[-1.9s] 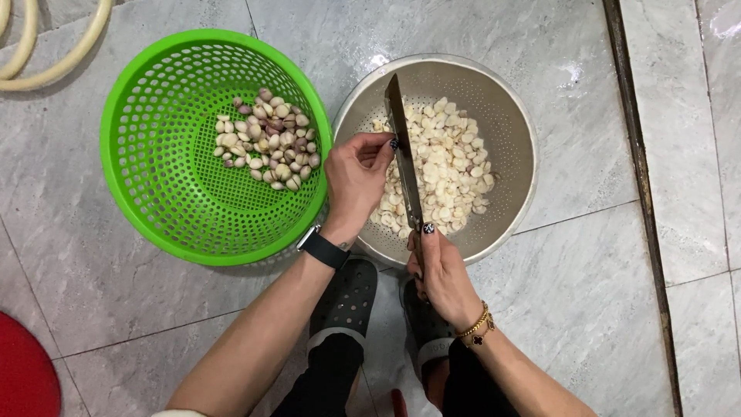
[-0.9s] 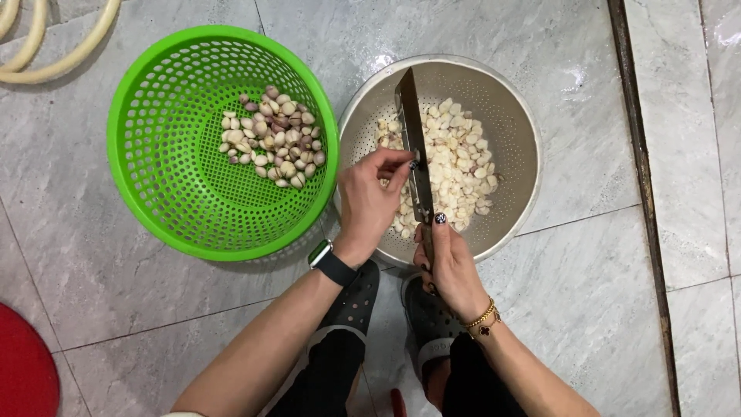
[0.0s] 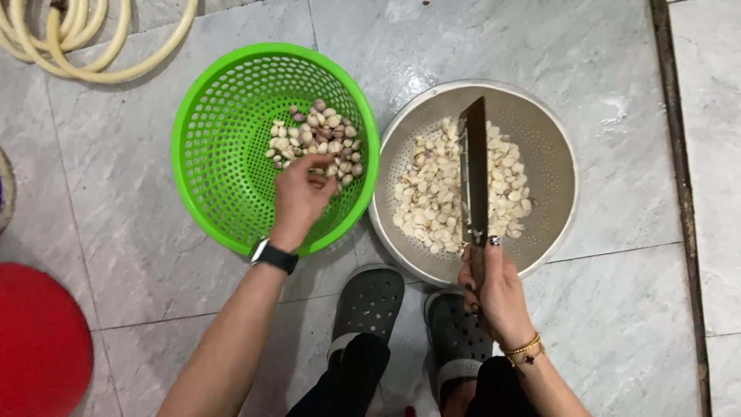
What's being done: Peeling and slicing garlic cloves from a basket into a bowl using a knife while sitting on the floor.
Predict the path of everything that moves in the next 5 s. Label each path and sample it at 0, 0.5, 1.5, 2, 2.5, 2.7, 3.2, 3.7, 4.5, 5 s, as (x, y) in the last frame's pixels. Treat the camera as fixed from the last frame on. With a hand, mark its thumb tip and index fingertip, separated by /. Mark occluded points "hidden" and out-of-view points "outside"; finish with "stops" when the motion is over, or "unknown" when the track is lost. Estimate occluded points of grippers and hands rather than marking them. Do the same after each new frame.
wooden-handled slicing knife: (477, 206) (449, 209) (466, 189) (460, 198) (455, 218) (456, 191) (459, 205) (453, 221) (463, 203) (462, 213)
garlic clove: (330, 169) (432, 163) (460, 196) (451, 192) (444, 186) (464, 207) (451, 200) (441, 187) (454, 198) (451, 189)
left hand: (333, 181)/(331, 159) (426, 174)/(426, 159) (450, 202)/(453, 188) (444, 200)/(444, 189) (440, 191)/(435, 182) (463, 211)/(458, 201) (447, 207)/(445, 198) (434, 196)/(431, 186) (443, 204)/(446, 192) (439, 196)/(442, 184)
right hand: (499, 237)/(465, 262) (468, 259)/(434, 273) (482, 228)/(452, 254) (477, 237)/(449, 264) (472, 259)/(446, 285) (476, 225)/(448, 253) (476, 244)/(447, 268) (474, 261)/(445, 284) (477, 243)/(449, 265) (477, 251)/(447, 275)

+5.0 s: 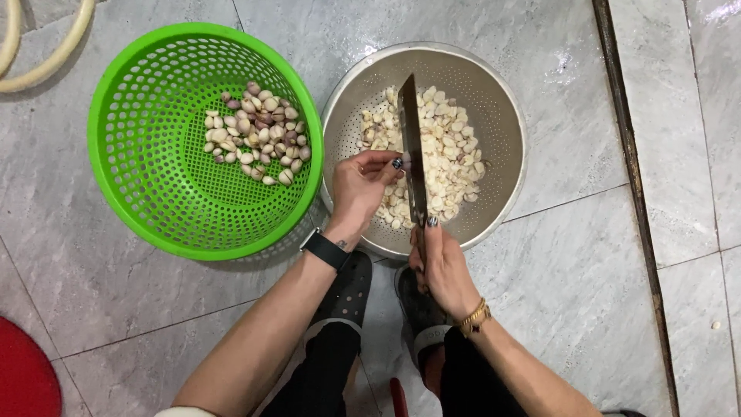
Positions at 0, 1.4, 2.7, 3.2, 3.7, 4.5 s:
wooden-handled slicing knife: (417, 183) (413, 191) (410, 169) (411, 179) (408, 182) (433, 177)
left hand: (394, 168)/(395, 155) (393, 170)/(393, 159) (394, 174)/(396, 163) (392, 168)/(396, 158) (396, 168)/(391, 156) (380, 172)/(379, 150)
right hand: (435, 219)/(410, 247) (431, 226)/(409, 254) (431, 205)/(408, 233) (434, 216)/(410, 244) (435, 219)/(410, 247) (448, 207)/(428, 233)

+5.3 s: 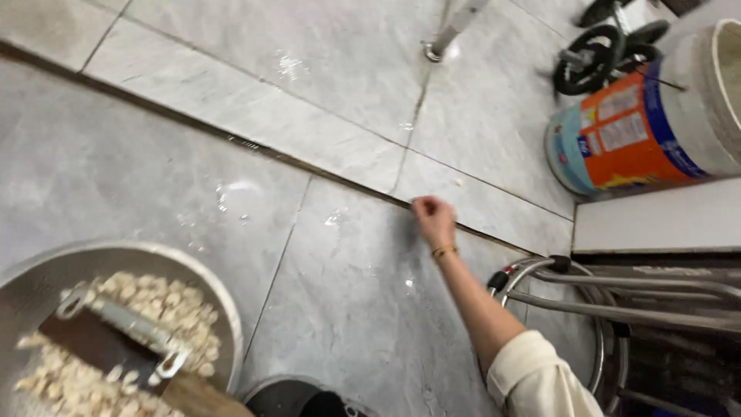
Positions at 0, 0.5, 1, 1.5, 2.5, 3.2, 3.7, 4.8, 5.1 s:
wooden-handled slicing knife: (145, 365) (145, 365) (145, 365) (145, 365) (171, 363) outside outside outside outside
small white garlic piece: (459, 182) (453, 182) (444, 176) hidden hidden hidden hidden hidden hidden
garlic clove: hidden hidden hidden hidden outside outside (132, 408) (136, 394) (125, 400)
right hand: (418, 207)/(415, 206) (450, 186)/(453, 181) (446, 178)/(445, 178) (241, 279)/(224, 256) (230, 355)/(234, 350) outside (168, 396)/outside (166, 398)/outside (180, 409)/outside

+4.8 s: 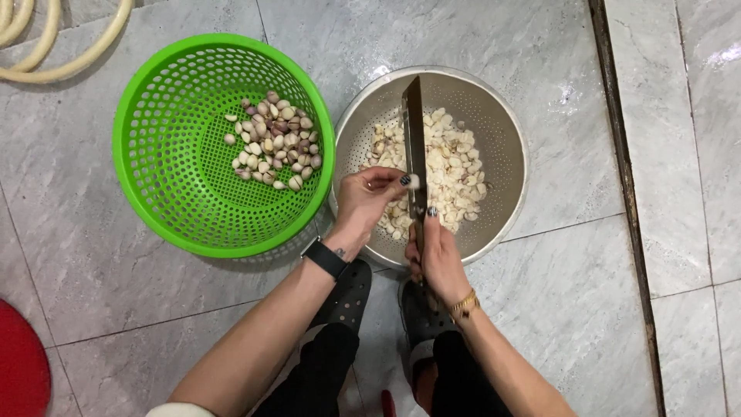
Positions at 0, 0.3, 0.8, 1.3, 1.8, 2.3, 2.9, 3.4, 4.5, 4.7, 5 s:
wooden-handled slicing knife: (418, 182) (421, 197) (421, 178) (419, 183) (417, 207) (415, 184) (420, 191) (419, 210) (418, 196) (420, 180) (426, 176)
garlic clove: (413, 181) (405, 175) (421, 187) (418, 191) (407, 178) (416, 198) (413, 183) (407, 173) (409, 177) (417, 183) (421, 192)
left hand: (406, 183)/(401, 175) (398, 178)/(392, 171) (412, 189)/(407, 180) (410, 192)/(407, 185) (398, 184)/(396, 175) (406, 202)/(406, 191) (405, 190)/(403, 182) (401, 180)/(398, 173) (404, 183)/(400, 176) (410, 191)/(408, 181) (414, 196)/(411, 186)
right hand: (437, 211)/(411, 245) (439, 228)/(414, 262) (439, 208)/(414, 240) (437, 214)/(413, 245) (434, 236)/(411, 267) (434, 212)/(412, 244) (438, 222)/(412, 253) (440, 239)/(413, 269) (434, 227)/(413, 256) (438, 211)/(415, 240) (442, 213)/(418, 243)

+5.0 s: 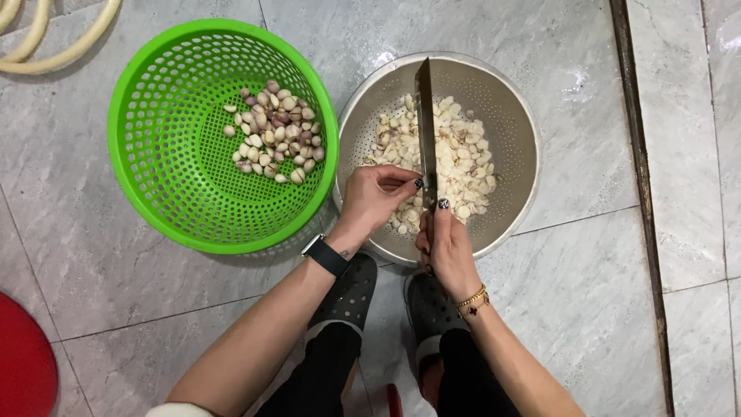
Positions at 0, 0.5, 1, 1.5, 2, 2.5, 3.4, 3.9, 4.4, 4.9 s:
wooden-handled slicing knife: (428, 167) (442, 179) (455, 180) (426, 193) (424, 196) (424, 195) (426, 175) (451, 180) (438, 186) (424, 187)
garlic clove: (424, 182) (421, 179) (419, 176) (416, 172) (414, 167) (417, 166) (425, 188) hidden hidden hidden
garlic clove: hidden hidden hidden hidden hidden hidden hidden hidden (297, 172) (377, 140)
left hand: (416, 186)/(413, 176) (394, 181)/(397, 175) (404, 205)/(406, 194) (412, 181)/(408, 168) (406, 172)/(405, 162) (408, 174)/(406, 167) (416, 192)/(416, 184) (331, 163)/(334, 140) (298, 181)/(295, 168) (371, 160)/(372, 133)
right hand: (445, 204)/(420, 234) (459, 215)/(428, 242) (476, 214)/(440, 242) (449, 229)/(417, 257) (446, 231)/(417, 260) (442, 230)/(416, 258) (443, 213)/(415, 240) (470, 215)/(436, 243) (455, 223)/(426, 245) (444, 229)/(415, 254)

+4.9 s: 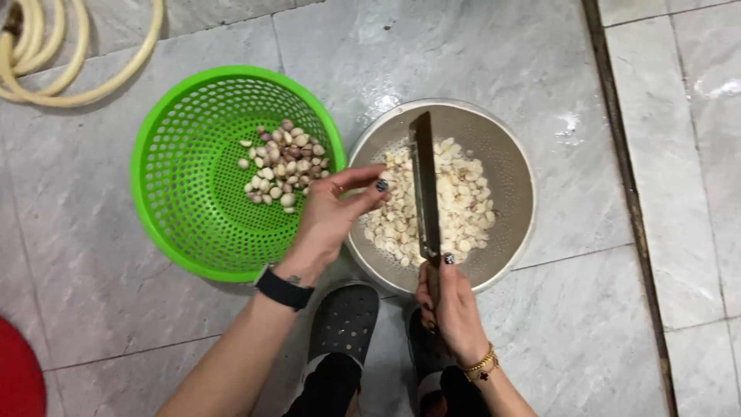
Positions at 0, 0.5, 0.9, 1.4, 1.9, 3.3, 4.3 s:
wooden-handled slicing knife: (428, 220) (425, 225) (428, 198) (422, 194) (424, 201) (426, 227) (427, 212)
garlic clove: (386, 176) (411, 184) (420, 197) (423, 204) (419, 203) (412, 193) (420, 209)
left hand: (379, 193)/(380, 169) (409, 193)/(405, 178) (413, 205)/(412, 191) (415, 210)/(413, 197) (416, 209)/(410, 197) (402, 199)/(406, 190) (411, 211)/(417, 202)
right hand: (447, 260)/(419, 284) (443, 264)/(417, 288) (446, 234)/(420, 263) (442, 230)/(420, 259) (441, 234)/(419, 269) (445, 261)/(418, 291) (443, 245)/(419, 275)

